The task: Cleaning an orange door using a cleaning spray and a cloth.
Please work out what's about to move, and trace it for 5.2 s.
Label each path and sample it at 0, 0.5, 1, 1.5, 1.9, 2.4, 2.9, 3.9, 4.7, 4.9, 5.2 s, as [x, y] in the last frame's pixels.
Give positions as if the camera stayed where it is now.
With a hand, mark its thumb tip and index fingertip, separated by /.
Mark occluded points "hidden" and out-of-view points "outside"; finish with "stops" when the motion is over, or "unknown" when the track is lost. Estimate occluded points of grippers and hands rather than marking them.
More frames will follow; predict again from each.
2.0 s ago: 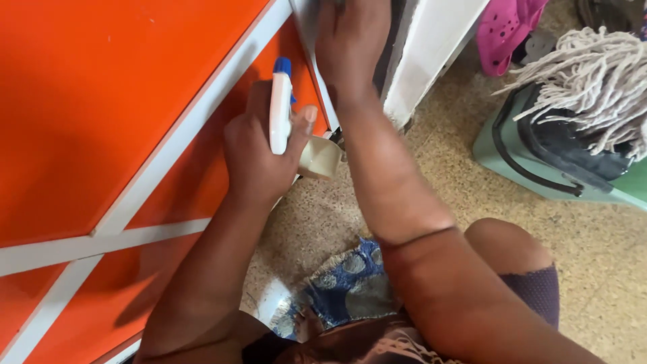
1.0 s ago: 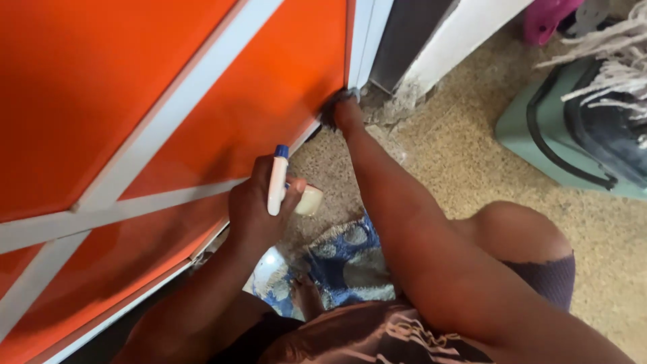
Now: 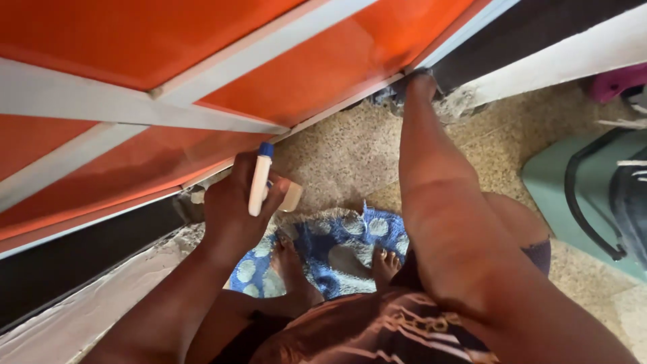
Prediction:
spray bottle with white head and blue nozzle: [269, 186] [293, 191] [278, 196] [267, 203] [272, 212] [287, 191] [309, 211] outside hidden hidden hidden
gray cleaning cloth: [404, 86] [366, 113] [354, 127] [302, 158] [325, 149] [335, 132] [354, 160] [186, 155] outside outside outside
left hand: [290, 187]/[267, 161] [311, 193]/[292, 161] [294, 198]/[273, 169] [285, 206]/[264, 174] [294, 221]/[279, 187] [313, 205]/[293, 168] [341, 214]/[319, 176] outside unknown
right hand: [386, 81]/[392, 76] [372, 95]/[369, 95] [365, 113]/[363, 123] [307, 141]/[304, 155] [331, 134]/[325, 139] [348, 120]/[337, 124] [363, 159]/[361, 153] unknown

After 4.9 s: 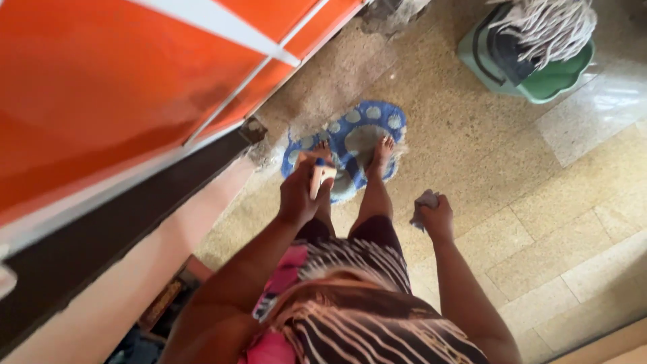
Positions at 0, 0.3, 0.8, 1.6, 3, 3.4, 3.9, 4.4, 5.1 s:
spray bottle with white head and blue nozzle: [319, 176] [319, 209] [292, 252] [245, 260] [153, 92] [207, 75] [259, 9] [283, 14] [280, 15]
gray cleaning cloth: [424, 207] [423, 243] [452, 292] [402, 238] [203, 41] [237, 24] outside [302, 4] [292, 3]
left hand: [332, 181]/[319, 162] [332, 209]/[317, 187] [310, 253]/[288, 227] [260, 262]/[240, 235] [170, 85]/[151, 66] [222, 72]/[203, 45] [266, 15]/outside [287, 17]/outside [284, 17]/[280, 6]
right hand: [421, 208]/[432, 202] [420, 242]/[428, 236] [448, 286]/[459, 278] [400, 234]/[406, 224] [220, 9]/[194, 7] outside outside outside outside

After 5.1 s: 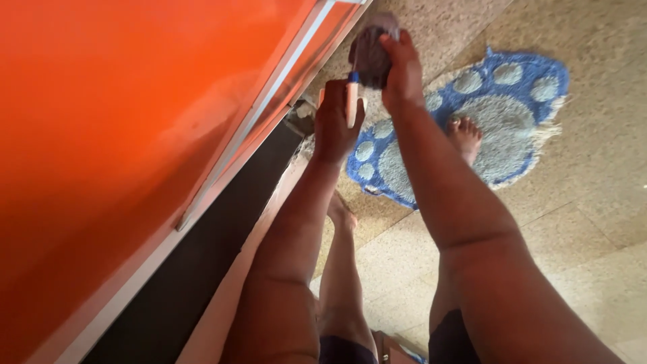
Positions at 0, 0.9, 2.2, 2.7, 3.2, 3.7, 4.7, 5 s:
spray bottle with white head and blue nozzle: [352, 100] [344, 99] [340, 90] [333, 93] [317, 95] [325, 94] [330, 102] [326, 102]
gray cleaning cloth: [373, 53] [343, 41] outside outside outside outside [339, 32] outside
left hand: [360, 100]/[350, 83] [354, 99]/[345, 78] [349, 94]/[337, 73] [343, 93]/[328, 76] [330, 87]/[307, 74] [337, 90]/[314, 83] [338, 98]/[320, 87] [337, 100]/[317, 90]
right hand: [384, 40]/[382, 26] [344, 57]/[345, 45] outside outside [363, 2]/outside outside [344, 43]/[331, 30] [355, 13]/outside

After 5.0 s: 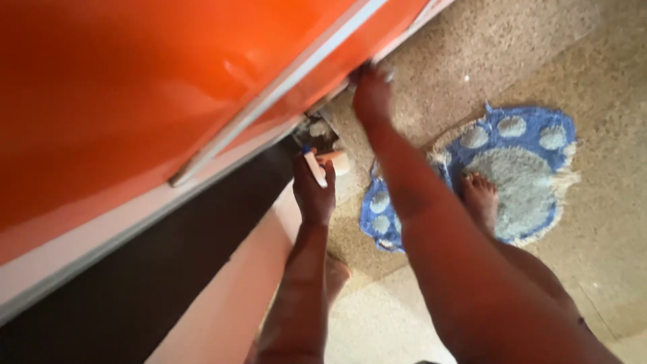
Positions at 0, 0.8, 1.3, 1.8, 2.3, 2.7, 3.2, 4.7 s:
spray bottle with white head and blue nozzle: [320, 166] [314, 170] [309, 169] [307, 164] [305, 165] [320, 168] [314, 171] [329, 178]
gray cleaning cloth: [366, 74] [328, 104] [321, 109] [320, 104] [340, 121] [346, 87] [357, 72] [356, 87]
left hand: [331, 166]/[315, 154] [324, 168]/[306, 155] [319, 165]/[301, 153] [316, 162]/[298, 152] [315, 162]/[298, 151] [330, 164]/[311, 153] [324, 168]/[309, 157] [340, 175]/[322, 164]
right hand: [365, 90]/[364, 78] [331, 113]/[328, 97] [328, 116]/[319, 105] [325, 113]/[317, 103] [333, 108]/[338, 100] [329, 86]/[343, 74] [364, 74]/[364, 64] [354, 93]/[362, 71]

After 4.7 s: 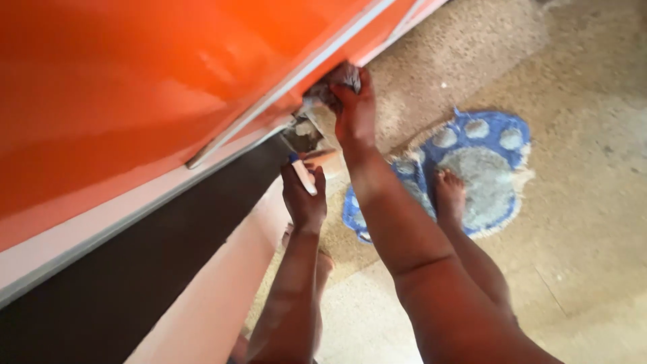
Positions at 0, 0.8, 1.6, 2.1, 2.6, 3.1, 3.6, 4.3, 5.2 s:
spray bottle with white head and blue nozzle: [307, 172] [309, 184] [290, 246] outside outside outside outside hidden hidden
gray cleaning cloth: [337, 84] [378, 116] [359, 176] [373, 308] outside outside outside hidden hidden
left hand: [318, 169]/[301, 157] [320, 185]/[300, 170] [303, 244]/[281, 225] outside outside outside unknown
right hand: [334, 90]/[343, 69] [407, 136]/[394, 105] [368, 167]/[371, 145] [389, 298]/[383, 271] outside outside outside unknown

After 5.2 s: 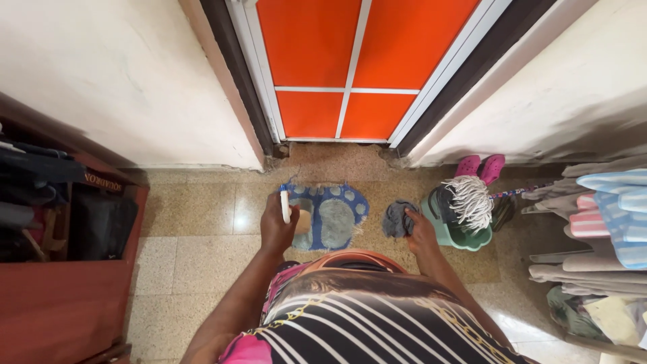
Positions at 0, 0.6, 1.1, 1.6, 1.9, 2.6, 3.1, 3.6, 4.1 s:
spray bottle with white head and blue nozzle: [289, 208] [260, 202] [212, 180] [192, 163] [171, 161] [81, 80] [117, 43] [144, 20] [171, 19]
gray cleaning cloth: [398, 219] [401, 213] [360, 194] [337, 184] [304, 164] [174, 60] [212, 58] [236, 51] [248, 38]
left hand: [297, 206]/[287, 194] [267, 198]/[256, 186] [220, 177]/[209, 163] [200, 164]/[192, 148] [180, 158]/[171, 145] [91, 75]/[73, 64] [126, 40]/[111, 25] [156, 21]/[141, 4] [181, 20]/[170, 6]
right hand: [407, 210]/[405, 205] [411, 202]/[411, 199] [370, 184]/[368, 180] [347, 175]/[345, 170] [314, 153]/[314, 149] [179, 44]/[182, 44] [222, 43]/[220, 40] [248, 40]/[248, 36] [255, 30]/[256, 23]

